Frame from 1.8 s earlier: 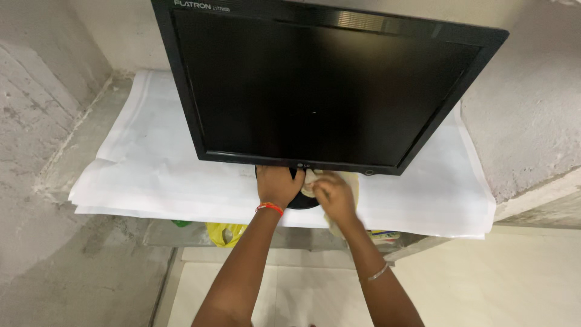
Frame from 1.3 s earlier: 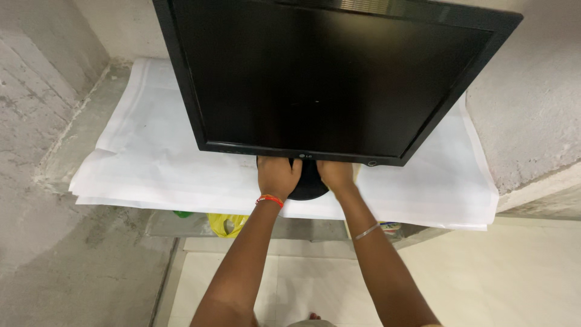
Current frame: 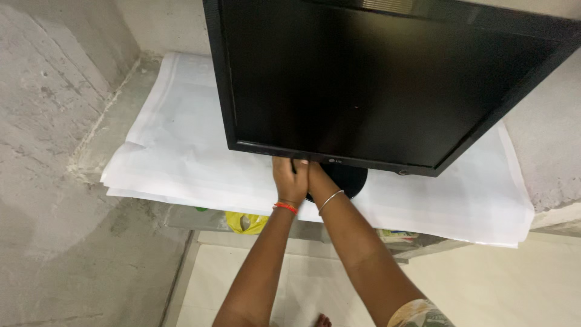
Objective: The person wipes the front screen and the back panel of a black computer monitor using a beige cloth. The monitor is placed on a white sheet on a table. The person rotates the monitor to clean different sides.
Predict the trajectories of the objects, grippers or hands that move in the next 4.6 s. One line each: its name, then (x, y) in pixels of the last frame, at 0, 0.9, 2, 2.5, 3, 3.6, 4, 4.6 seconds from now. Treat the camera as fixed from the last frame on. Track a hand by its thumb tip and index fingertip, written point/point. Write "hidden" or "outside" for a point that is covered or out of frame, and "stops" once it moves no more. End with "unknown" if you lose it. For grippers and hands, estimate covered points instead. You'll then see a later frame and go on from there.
black computer monitor: (359, 91) (353, 91) (347, 81) (346, 90) (353, 88) stops
beige cloth: hidden (351, 197) (341, 202) (422, 143) (361, 124) (408, 68) (272, 51) (301, 146)
left hand: (301, 157)/(299, 151) (307, 163)/(310, 163) (330, 160)/(314, 160) (344, 160)/(331, 163) (340, 157)/(333, 154) (336, 161)/(327, 167) (337, 163)/(326, 156) (328, 162)/(316, 145)
right hand: (289, 141)/(283, 147) (352, 165)/(348, 163) (346, 194)/(335, 184) (375, 148)/(423, 124) (335, 154)/(329, 122) (354, 82)/(391, 42) (233, 83)/(226, 38) (282, 172)/(285, 171)

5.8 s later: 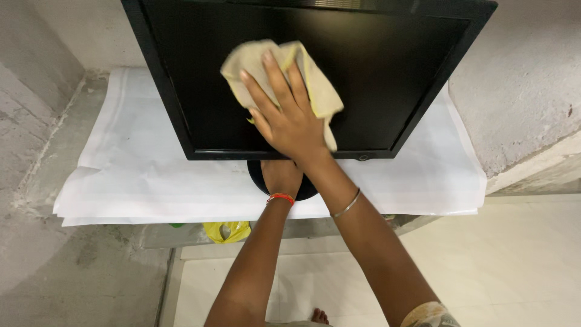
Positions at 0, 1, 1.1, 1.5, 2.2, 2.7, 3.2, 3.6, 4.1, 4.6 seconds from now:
black computer monitor: (300, 84) (295, 79) (295, 79) (296, 80) (294, 78) (294, 78) (297, 84) (302, 80) (299, 79) (309, 75)
beige cloth: (283, 84) (430, 92) (423, 103) (397, 142) (371, 82) (351, 94) (255, 123) (310, 36) (422, 46) outside
left hand: (303, 152)/(293, 142) (302, 152)/(293, 157) (303, 151)/(293, 156) (304, 151)/(292, 154) (303, 152)/(293, 155) (301, 151)/(289, 155) (300, 149)/(284, 133) (303, 151)/(293, 155) (303, 147)/(294, 157) (303, 148)/(293, 152)
right hand: (255, 106)/(248, 76) (421, 95)/(439, 69) (414, 108)/(429, 83) (391, 150)/(396, 131) (356, 95)/(346, 79) (323, 109)/(330, 84) (243, 145)/(232, 123) (284, 64)/(271, 30) outside outside

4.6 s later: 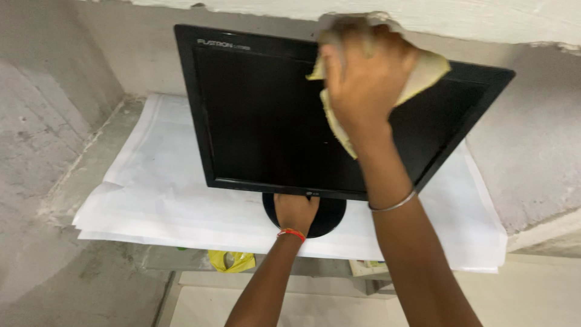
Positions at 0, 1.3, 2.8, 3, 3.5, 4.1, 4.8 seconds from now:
black computer monitor: (327, 125) (326, 133) (312, 129) (320, 128) stops
beige cloth: (377, 73) (255, 172) (315, 100) (384, 98) (412, 156) (388, 188) (396, 193)
right hand: (334, 50)/(350, 36) (255, 189)/(225, 189) (290, 118)/(288, 92) (357, 105)/(365, 80) (390, 159)/(404, 137) (364, 196)/(373, 179) (376, 200)/(386, 184)

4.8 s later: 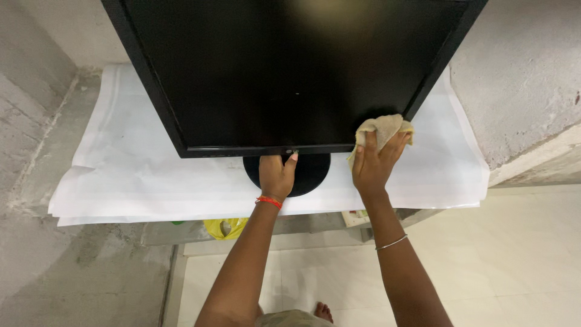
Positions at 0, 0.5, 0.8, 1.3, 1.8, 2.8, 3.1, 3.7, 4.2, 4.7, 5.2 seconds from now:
beige cloth: (381, 136) (352, 149) (351, 139) (359, 132) (350, 147) (353, 151) (384, 149) (418, 55) (346, 118) (223, 90) (222, 144)
left hand: (297, 154)/(292, 153) (294, 154)/(288, 153) (291, 153)/(287, 150) (289, 153)/(287, 149) (290, 155)/(287, 153) (281, 146)/(284, 154) (280, 144)/(283, 161) (279, 146)/(285, 162) (288, 151)/(281, 152) (302, 156)/(294, 151) (296, 156)/(288, 164)
right hand: (361, 146)/(370, 128) (327, 161)/(330, 147) (329, 153)/(325, 143) (332, 143)/(333, 130) (343, 155)/(337, 150) (343, 148)/(341, 145) (387, 149)/(382, 144) (389, 65)/(408, 42) (317, 126)/(323, 118) (196, 108)/(187, 100) (194, 163)/(173, 140)

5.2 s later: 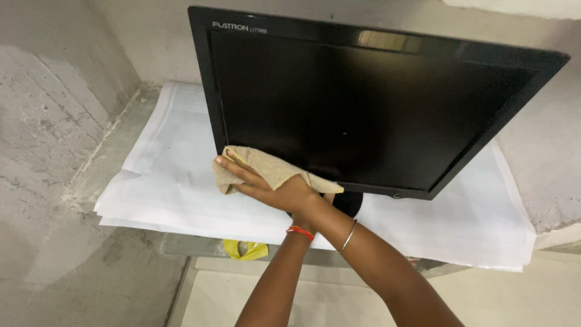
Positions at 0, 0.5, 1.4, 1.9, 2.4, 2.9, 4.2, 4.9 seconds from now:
beige cloth: (268, 171) (267, 177) (313, 181) (381, 187) (398, 198) (353, 191) (424, 198) (412, 208)
left hand: (332, 189)/(322, 195) (336, 184)/(323, 205) (331, 192)/(321, 174) (336, 187)/(321, 182) (324, 186)/(319, 183) (290, 182)/(286, 174) (298, 182)/(284, 172) (298, 182)/(286, 172)
right hand: (239, 185)/(224, 162) (246, 184)/(237, 180) (297, 193)/(295, 191) (384, 190)/(394, 183) (396, 203)/(398, 197) (352, 196)/(346, 192) (427, 201)/(448, 178) (424, 200)/(444, 179)

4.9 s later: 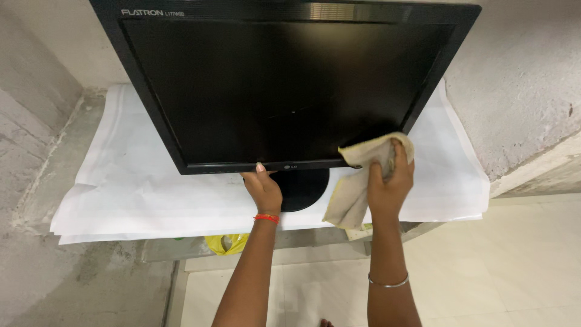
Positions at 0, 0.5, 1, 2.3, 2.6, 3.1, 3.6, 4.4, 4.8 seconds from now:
black computer monitor: (290, 94) (291, 92) (298, 93) (298, 97) (291, 94) (291, 93) (290, 92) (292, 98) (319, 99)
beige cloth: (368, 173) (318, 185) (209, 153) (241, 60) (234, 128) (402, 88) (365, 126) (455, 67) (488, 109)
left hand: (260, 164)/(249, 156) (260, 167)/(260, 158) (257, 170)/(267, 167) (289, 167)/(290, 166) (282, 169)/(277, 160) (281, 162)/(290, 169) (278, 160)/(286, 167) (280, 165)/(283, 175) (284, 152)/(292, 161)
right hand: (378, 164)/(393, 141) (322, 179)/(326, 162) (203, 188)/(208, 185) (203, 94)/(230, 87) (226, 153)/(218, 131) (370, 95)/(398, 69) (339, 129)/(361, 106) (444, 67)/(465, 53) (475, 116)/(485, 104)

